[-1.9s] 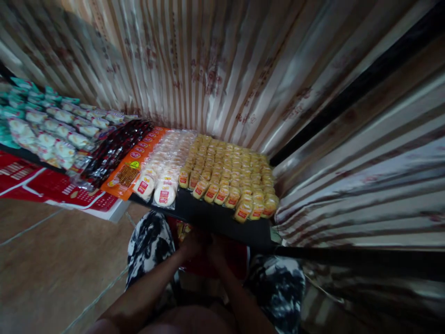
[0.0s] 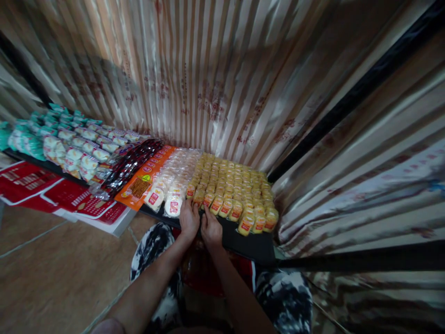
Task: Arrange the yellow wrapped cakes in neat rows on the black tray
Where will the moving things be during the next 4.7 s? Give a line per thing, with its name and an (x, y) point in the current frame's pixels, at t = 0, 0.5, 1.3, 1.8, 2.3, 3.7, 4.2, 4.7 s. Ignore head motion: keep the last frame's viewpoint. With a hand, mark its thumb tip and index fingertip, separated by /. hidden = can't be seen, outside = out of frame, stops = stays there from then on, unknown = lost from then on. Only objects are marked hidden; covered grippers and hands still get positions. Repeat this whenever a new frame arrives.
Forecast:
left hand: (194, 204)/(193, 199) (196, 205)/(191, 195) (200, 215)/(198, 203) stops

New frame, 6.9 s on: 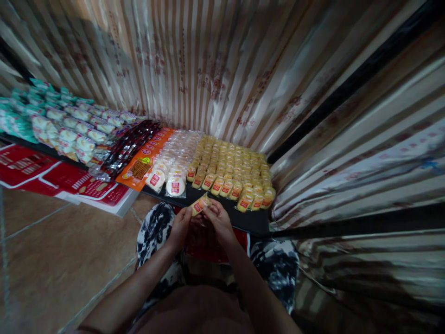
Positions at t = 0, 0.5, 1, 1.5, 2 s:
yellow wrapped cake: (200, 205) (204, 197) (199, 198) (196, 193) (213, 201)
left hand: (194, 207)/(197, 211) (189, 197)/(187, 192) (181, 190)/(181, 184) (185, 195)/(186, 187) (210, 206)/(211, 197)
right hand: (204, 207)/(206, 201) (203, 199)/(207, 201) (197, 200)/(200, 201) (195, 195)/(196, 192) (218, 206)/(220, 197)

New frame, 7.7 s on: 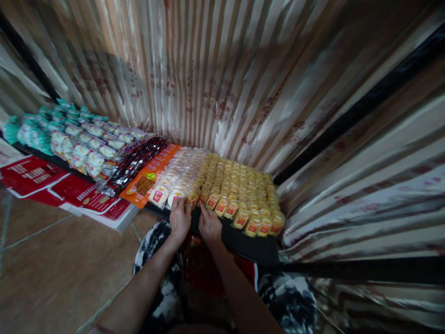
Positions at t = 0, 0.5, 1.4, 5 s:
left hand: (190, 204)/(189, 198) (192, 200)/(190, 194) (194, 201)/(193, 194) (210, 260)/(204, 256)
right hand: (203, 215)/(201, 202) (203, 215)/(201, 202) (203, 214)/(201, 202) (210, 264)/(208, 253)

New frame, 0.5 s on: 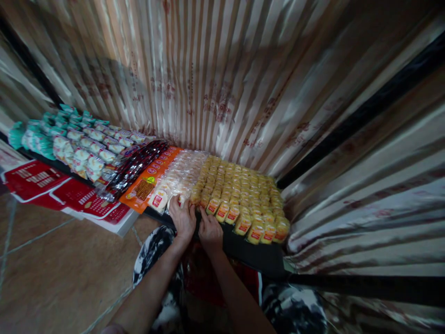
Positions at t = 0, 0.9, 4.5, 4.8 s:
yellow wrapped cake: hidden hidden (204, 263) (207, 254)
left hand: (192, 205)/(189, 199) (194, 206)/(193, 199) (210, 269)/(205, 263) (210, 261)/(207, 249)
right hand: (204, 220)/(201, 207) (204, 219)/(202, 207) (211, 273)/(209, 261) (215, 267)/(214, 251)

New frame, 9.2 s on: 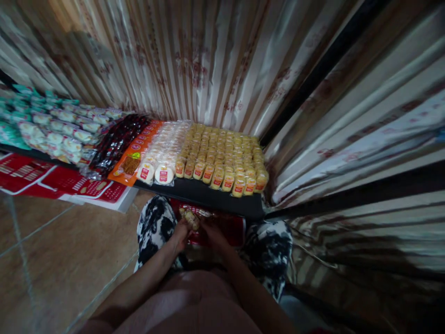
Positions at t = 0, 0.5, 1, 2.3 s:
yellow wrapped cake: (191, 220) (195, 218) (194, 211) (198, 176)
left hand: (195, 226)/(194, 218) (187, 221)/(187, 215) (185, 212)/(186, 210) (198, 178)/(200, 168)
right hand: (199, 220)/(196, 220) (201, 224)/(202, 217) (204, 218)/(201, 210) (205, 195)/(203, 184)

